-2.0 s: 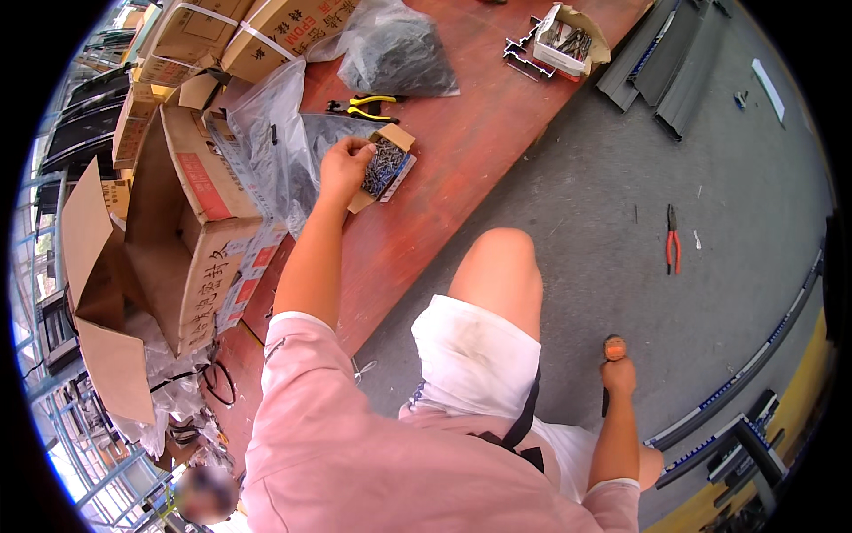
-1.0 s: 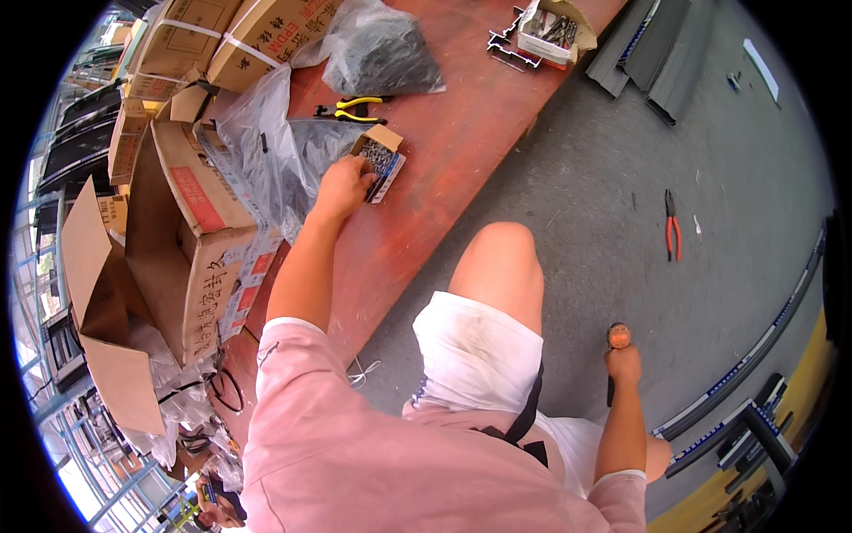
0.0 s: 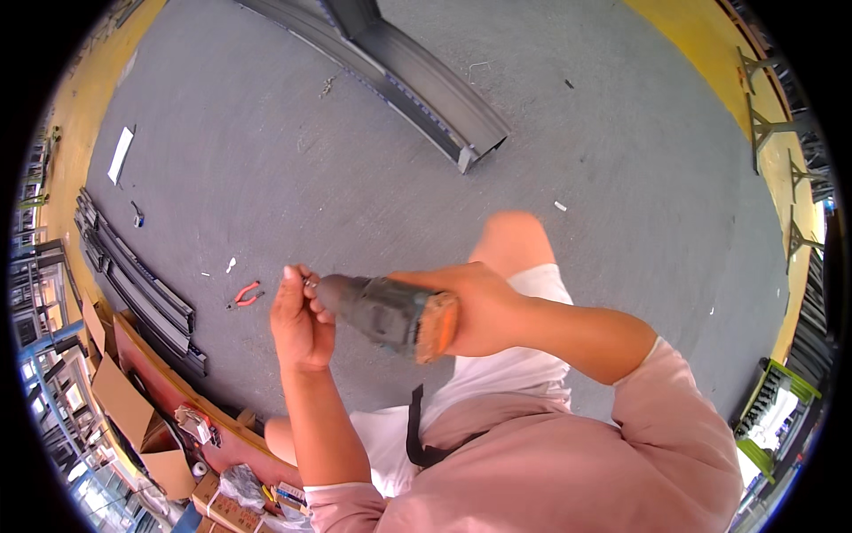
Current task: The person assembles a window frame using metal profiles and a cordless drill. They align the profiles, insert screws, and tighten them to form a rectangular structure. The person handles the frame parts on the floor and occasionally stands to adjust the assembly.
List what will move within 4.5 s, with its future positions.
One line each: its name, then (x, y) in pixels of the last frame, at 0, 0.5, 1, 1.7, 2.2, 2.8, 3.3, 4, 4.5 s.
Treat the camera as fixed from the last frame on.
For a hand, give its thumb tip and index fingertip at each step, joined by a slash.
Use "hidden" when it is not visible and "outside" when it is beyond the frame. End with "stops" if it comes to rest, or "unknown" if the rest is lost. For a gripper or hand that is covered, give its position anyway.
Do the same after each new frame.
black and orange cordless drill: (389, 313) (539, 197) (560, 144) (533, 115) (520, 99) (515, 108) (577, 117) hidden hidden
dark grey metal window frame: (379, 60) (379, 60) (379, 60) (416, 83) (427, 88) (426, 88) (375, 46) (357, 34) (361, 31)
blue screw: (305, 281) (465, 158) (511, 123) (497, 115) (494, 113) hidden hidden hidden hidden
left hand: (283, 269)/(303, 275) (455, 139)/(467, 151) (423, 168)/(440, 179) (462, 123)/(458, 130) (470, 128)/(465, 137) (469, 129)/(463, 138) (468, 137)/(461, 151) (432, 131)/(453, 141) (428, 176)/(440, 175)
right hand: (413, 340)/(383, 282) (553, 230)/(538, 175) (582, 174)/(567, 138) (560, 144)/(546, 118) (553, 124)/(540, 108) (551, 126)/(536, 112) (602, 150)/(596, 122) (473, 99)/(475, 103) (475, 106)/(481, 106)

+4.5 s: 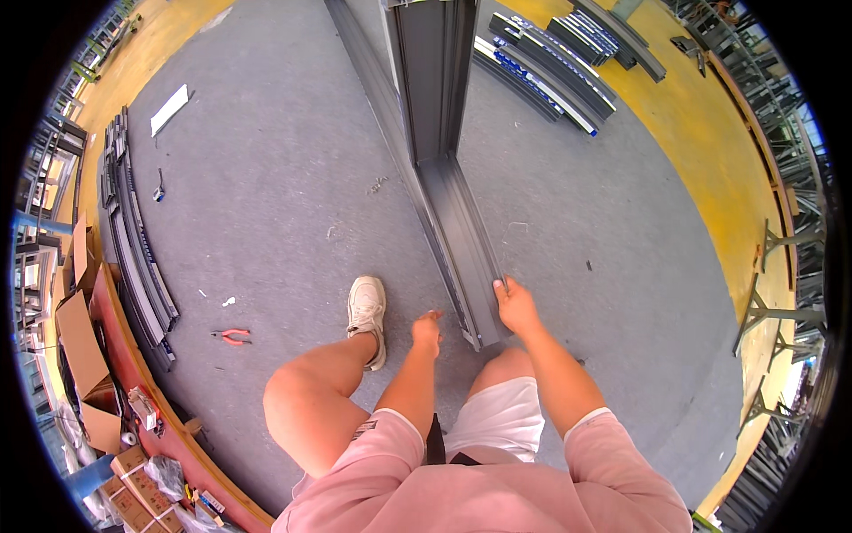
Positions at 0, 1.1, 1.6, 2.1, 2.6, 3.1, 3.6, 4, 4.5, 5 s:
dark grey metal window frame: (433, 153) (445, 199) (442, 196) (435, 166) (435, 165) (414, 155) (395, 113) (329, 66) (323, 66) (303, 87)
left hand: (431, 311)/(441, 313) (463, 298)/(456, 305) (463, 300)/(454, 304) (471, 299)/(454, 306) (463, 306)/(454, 306) (471, 306)/(455, 303) (417, 316)/(414, 309) (273, 336)/(276, 332) (146, 309)/(144, 310) (70, 272)/(75, 302)
right hand: (497, 281)/(503, 276) (504, 274)/(512, 280) (507, 277)/(513, 281) (514, 274)/(518, 279) (472, 215)/(503, 175) (440, 55)/(452, 53) outside outside (495, 82)/(478, 77) (439, 121)/(424, 112)

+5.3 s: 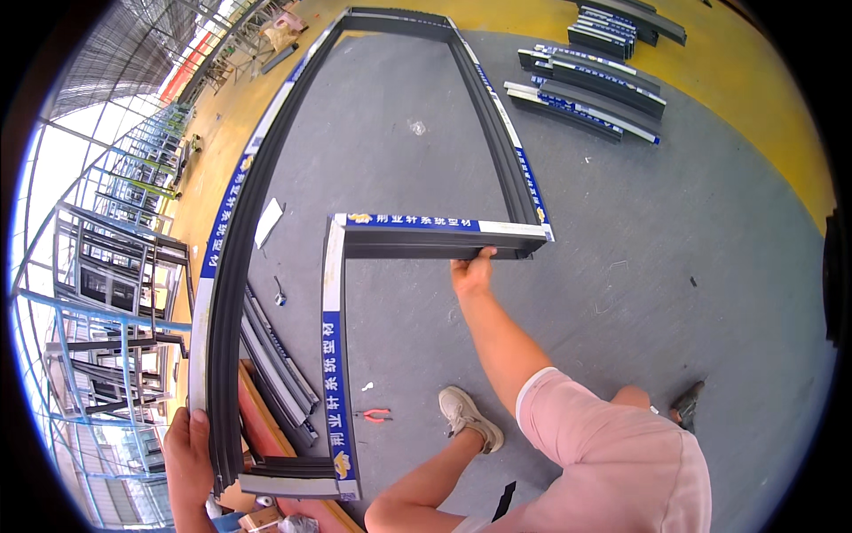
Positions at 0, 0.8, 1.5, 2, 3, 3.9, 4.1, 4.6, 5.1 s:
dark grey metal window frame: (386, 237) (479, 309) (549, 257) (563, 265) (453, 306) (467, 382) (536, 422) (609, 376) (601, 395)
left hand: (199, 407)/(208, 424) (527, 452)/(488, 474) (653, 404)/(601, 401) (634, 402)/(596, 374) (556, 409)/(536, 388) (420, 393)/(445, 381) (482, 364)/(514, 352) (586, 369)/(595, 362) (572, 380)/(590, 355)
right hand: (496, 244)/(477, 232) (539, 349)/(488, 370) (547, 362)/(524, 359) (556, 366)/(546, 346) (536, 443)/(539, 412) (507, 463)/(526, 434) (576, 457)/(614, 409) (625, 436)/(649, 396) (591, 457)/(611, 405)

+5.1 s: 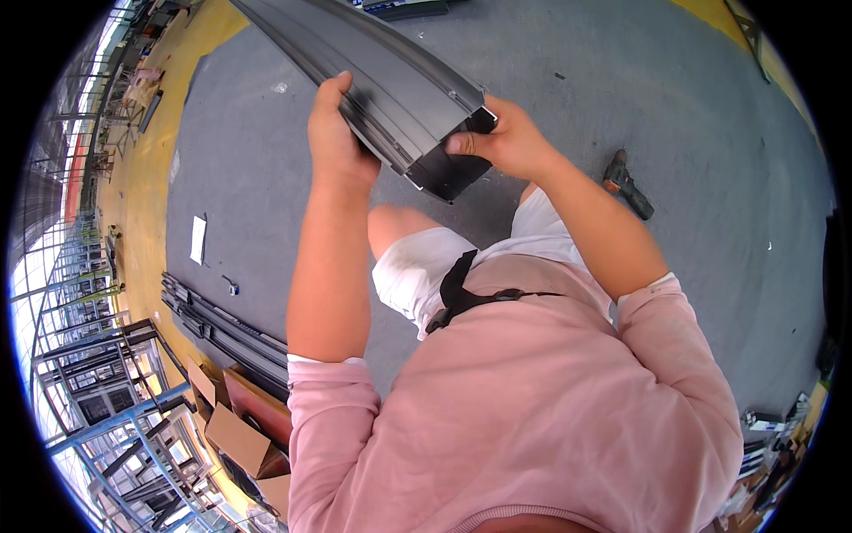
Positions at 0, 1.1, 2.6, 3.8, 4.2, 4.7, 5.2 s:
black and orange cordless drill: (623, 184) (623, 184) (622, 175) (578, 297) (635, 138) (526, 51) (533, 37)
dark grey metal window frame: (386, 80) (378, 84) (388, 95) (388, 95) (376, 94) (374, 94) (381, 96)
blue screw: hidden hidden (427, 277) (453, 246) outside (356, 3) outside
left hand: (343, 74)/(370, 71) (337, 74)/(361, 64) (417, 270)/(429, 273) (453, 242)/(468, 245) (462, 207)/(390, 165) (472, 143)/(370, 118) (461, 158)/(387, 123)
right hand: (445, 147)/(443, 112) (426, 140)/(430, 102) (620, 200)/(619, 188) (583, 317)/(572, 261) (639, 213)/(595, 98) (541, 104)/(492, 14) (544, 86)/(498, 3)

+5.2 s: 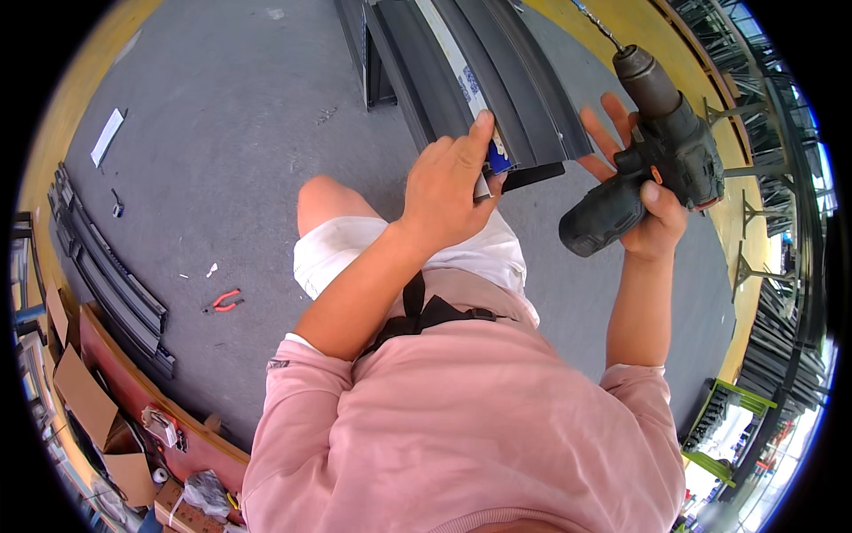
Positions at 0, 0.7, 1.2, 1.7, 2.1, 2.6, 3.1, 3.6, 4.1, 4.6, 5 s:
black and orange cordless drill: (662, 151) (657, 145) (649, 146) (641, 158) (639, 157) (584, 164) (611, 146) (573, 87) (566, 70) (568, 73) (587, 75)
dark grey metal window frame: (473, 80) (472, 69) (495, 68) (506, 62) (500, 31) (492, 1) (473, 3) outside outside outside (460, 15)
blue screw: (576, 4) (548, 9) (513, 11) (479, 21) (451, 40) (399, 60) (426, 70) (385, 44) (376, 12) (379, 17) (395, 49)
left hand: (493, 177)/(473, 108) (501, 169)/(475, 73) (505, 179)/(469, 80) (506, 181)/(469, 68) (497, 177)/(458, 87) (501, 206)/(442, 42) (472, 193)/(457, 87) (469, 173)/(458, 46) (477, 150)/(473, 67) (465, 157)/(464, 93) (481, 148)/(487, 84)
right hand: (650, 184)/(632, 98) (638, 186)/(623, 102) (629, 195)/(609, 115) (619, 211)/(599, 148) (612, 214)/(610, 167) (579, 206)/(567, 168) (597, 147)/(562, 115) (604, 132)/(567, 93) (587, 112)/(562, 82) (587, 118)/(569, 91) (609, 119)/(565, 88)

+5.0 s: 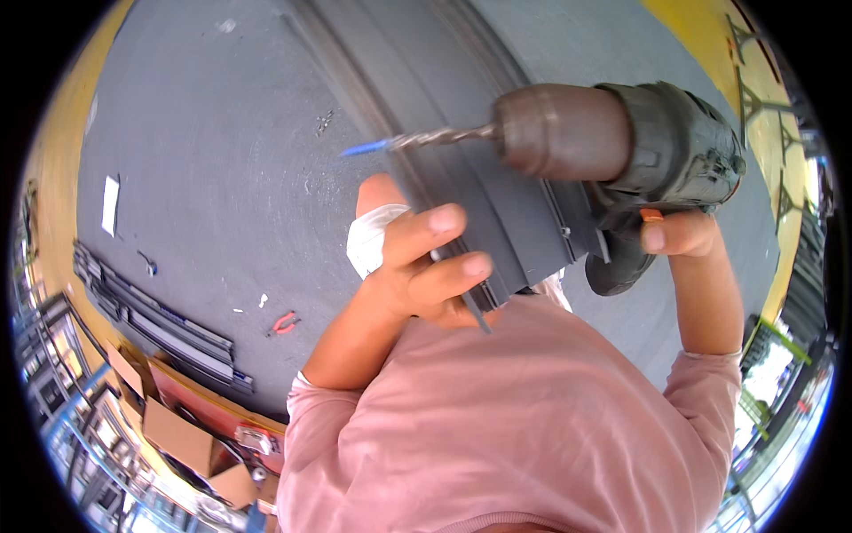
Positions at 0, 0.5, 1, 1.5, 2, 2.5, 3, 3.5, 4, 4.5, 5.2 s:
black and orange cordless drill: (639, 149) (629, 118) (606, 107) (596, 112) (603, 108) (665, 154) (711, 371) (709, 392) (702, 426) (696, 432) (693, 404)
dark grey metal window frame: (439, 113) (455, 141) (456, 151) (473, 135) (463, 135) (434, 99) (450, 107) (451, 92) (434, 86) stops
blue screw: (365, 148) (406, 82) (353, 79) (397, 61) (376, 74) (425, 81) (505, 270) hidden hidden hidden hidden
left hand: (499, 281)/(496, 255) (502, 282)/(490, 269) (490, 266)/(464, 238) (481, 238)/(454, 192) (466, 237)/(450, 233) (485, 257)/(469, 256) (482, 263)/(497, 253) (499, 257)/(519, 242) (499, 244)/(526, 238) (501, 246)/(525, 238) (497, 252)/(529, 245)
right hand: (656, 241)/(606, 163) (640, 201)/(592, 120) (625, 189)/(578, 110) (600, 160)/(565, 96) (610, 173)/(568, 99) (658, 230)/(643, 138) (717, 320)/(711, 269) (716, 353)/(724, 274) (713, 402)/(734, 293) (694, 387)/(729, 291) (676, 422)/(711, 291)

